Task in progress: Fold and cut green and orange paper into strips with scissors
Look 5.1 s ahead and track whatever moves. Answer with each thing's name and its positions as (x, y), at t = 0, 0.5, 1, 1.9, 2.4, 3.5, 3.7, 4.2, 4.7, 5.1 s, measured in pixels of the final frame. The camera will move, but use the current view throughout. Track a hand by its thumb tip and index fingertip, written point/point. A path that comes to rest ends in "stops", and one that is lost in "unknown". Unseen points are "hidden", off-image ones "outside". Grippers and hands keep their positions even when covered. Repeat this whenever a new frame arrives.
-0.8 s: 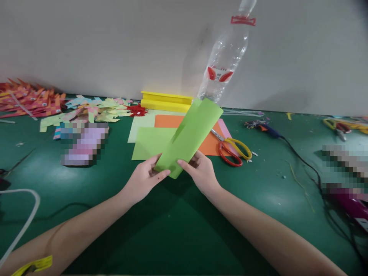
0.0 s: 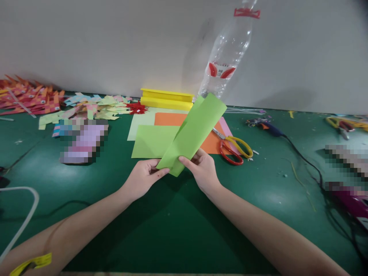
green paper sheet: (192, 135) (192, 135) (192, 135) (177, 127) (171, 122) (176, 122) (169, 125) (192, 142) (194, 146) (195, 146)
left hand: (171, 170)/(173, 164) (171, 169)/(173, 169) (171, 170)/(172, 172) (169, 165)/(174, 166) (166, 162)/(172, 163) (166, 164)/(166, 177) (166, 163)/(165, 175) (174, 176)/(169, 190) stops
right hand: (180, 158)/(182, 147) (180, 158)/(182, 147) (180, 158)/(182, 148) (167, 178)/(165, 166) (172, 166)/(172, 179) (171, 170)/(175, 174) (173, 166)/(179, 173) (175, 166)/(173, 172) (177, 163)/(174, 160) (176, 163)/(175, 159)

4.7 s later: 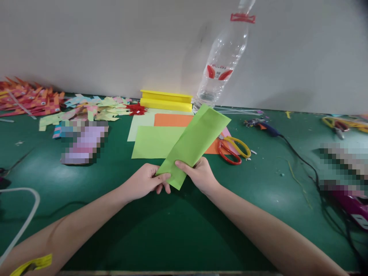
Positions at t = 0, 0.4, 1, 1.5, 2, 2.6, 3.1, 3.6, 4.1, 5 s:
green paper sheet: (193, 146) (194, 146) (194, 146) (188, 149) (180, 151) (190, 154) (188, 155) (184, 155) (169, 157) (162, 193)
left hand: (173, 175)/(168, 192) (173, 175)/(168, 192) (173, 175)/(168, 190) (174, 177)/(170, 192) (176, 180)/(169, 196) (176, 184)/(166, 200) (176, 184)/(165, 196) (173, 181)/(163, 193) (154, 178)/(130, 193) (160, 178)/(141, 188)
right hand: (176, 163)/(174, 160) (176, 163)/(174, 159) (176, 164)/(174, 160) (173, 168)/(171, 167) (179, 157)/(179, 169) (180, 163)/(180, 152) (181, 159)/(179, 151) (189, 147)/(183, 148) (198, 140)/(195, 144) (181, 155)/(178, 155)

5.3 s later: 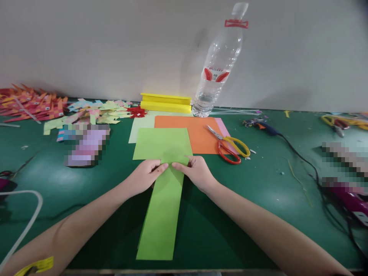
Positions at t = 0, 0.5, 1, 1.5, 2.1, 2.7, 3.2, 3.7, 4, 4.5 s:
green paper sheet: (164, 205) (165, 207) (164, 206) (159, 197) (162, 190) (157, 172) (127, 150) (133, 187) (134, 189) (142, 165)
left hand: (168, 166)/(154, 175) (168, 166)/(155, 176) (167, 165)/(158, 176) (164, 160)/(155, 172) (158, 155)/(147, 167) (145, 148)/(138, 162) (116, 130)/(115, 141) (155, 163)/(156, 156) (163, 182)/(163, 170) (164, 173)/(170, 158)
right hand: (173, 166)/(171, 165) (172, 166)/(171, 166) (173, 165)/(173, 166) (179, 156)/(180, 158) (171, 169)/(174, 178) (165, 178)/(168, 184) (173, 171)/(173, 172) (226, 153)/(232, 149) (226, 150)/(231, 144) (226, 151)/(226, 141)

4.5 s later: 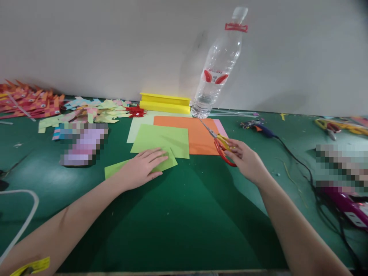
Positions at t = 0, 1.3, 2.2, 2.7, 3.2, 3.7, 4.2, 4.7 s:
green paper sheet: (141, 165) (145, 166) (152, 168) (151, 169) (151, 169) (151, 169) (160, 168) (163, 168)
scissors with red and yellow handles: (220, 143) (214, 171) (216, 172) (210, 171) (208, 172) (200, 175) (210, 172) (211, 172)
left hand: (163, 173)/(168, 159) (163, 177)/(172, 168) (172, 174)/(178, 168) (169, 164)/(182, 164) (169, 164)/(182, 164) (168, 163)/(182, 164) (170, 160)/(188, 159) (166, 166)/(180, 166)
right hand: (224, 152)/(224, 142) (218, 181)/(211, 163) (224, 179)/(211, 163) (216, 178)/(205, 163) (216, 180)/(205, 164) (205, 183)/(196, 167) (217, 180)/(207, 165) (217, 180)/(208, 165)

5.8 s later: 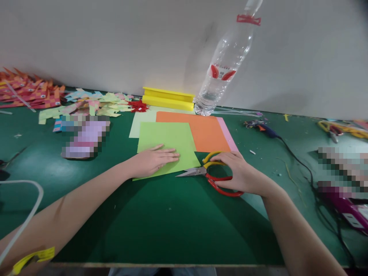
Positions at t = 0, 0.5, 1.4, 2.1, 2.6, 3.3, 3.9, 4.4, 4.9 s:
scissors with red and yellow handles: (210, 172) (207, 174) (215, 176) (215, 175) (212, 174) (199, 170) (196, 173) (196, 174) (193, 175)
left hand: (165, 163)/(180, 160) (165, 162)/(180, 160) (166, 160)/(176, 154) (166, 159)/(175, 154) (166, 159)/(175, 155) (166, 161)/(180, 158) stops
right hand: (216, 181)/(210, 165) (216, 182)/(209, 166) (217, 184)/(215, 168) (217, 183)/(216, 169) (214, 183)/(212, 168) (206, 180)/(200, 164) (201, 182)/(196, 166) (200, 182)/(194, 167) (199, 184)/(192, 168)

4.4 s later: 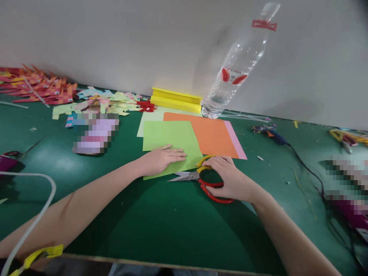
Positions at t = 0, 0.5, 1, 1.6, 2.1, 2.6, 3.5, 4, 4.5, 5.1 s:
scissors with red and yellow handles: (203, 177) (200, 178) (197, 176) (193, 177) (196, 178) (194, 177) (185, 180) (208, 174) (226, 150) (233, 155)
left hand: (169, 160)/(186, 160) (166, 159)/(186, 162) (173, 160)/(188, 163) (174, 159)/(190, 161) (169, 155)/(188, 156) (163, 156)/(185, 160) (165, 156)/(185, 160) (163, 146)/(174, 145) (173, 179)/(175, 165) (169, 180)/(173, 165)
right hand: (207, 186)/(201, 169) (205, 187)/(199, 171) (202, 184)/(195, 168) (199, 186)/(193, 170) (200, 187)/(196, 171) (199, 185)/(193, 171) (189, 188)/(184, 173) (212, 181)/(206, 165) (226, 155)/(233, 148) (185, 178)/(183, 158)

